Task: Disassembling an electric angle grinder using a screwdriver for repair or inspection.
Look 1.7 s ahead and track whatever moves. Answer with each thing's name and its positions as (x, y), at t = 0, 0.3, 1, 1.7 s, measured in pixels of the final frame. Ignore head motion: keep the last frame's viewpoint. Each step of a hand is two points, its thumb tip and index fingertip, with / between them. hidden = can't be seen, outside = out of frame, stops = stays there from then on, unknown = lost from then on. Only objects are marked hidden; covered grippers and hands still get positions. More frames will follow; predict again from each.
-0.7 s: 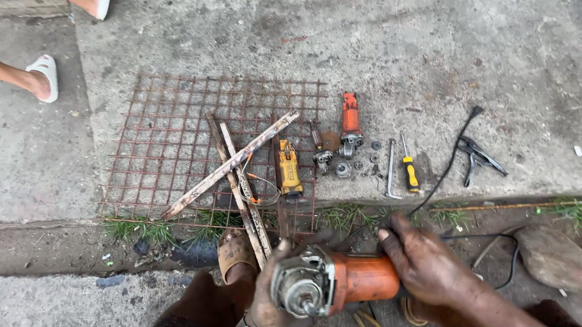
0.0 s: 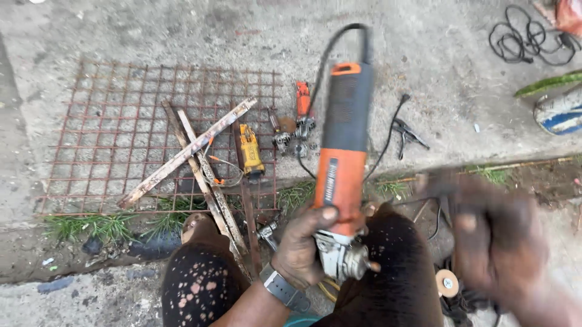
large orange and grey angle grinder: (344, 163) (280, 162) (255, 159) (227, 161)
left hand: (333, 216)/(352, 198) (283, 216)/(296, 207) (274, 213)/(279, 188) (253, 214)/(259, 184)
right hand: (454, 209)/(421, 196) (365, 294)/(367, 290) (326, 263)/(328, 257) (312, 265)/(313, 257)

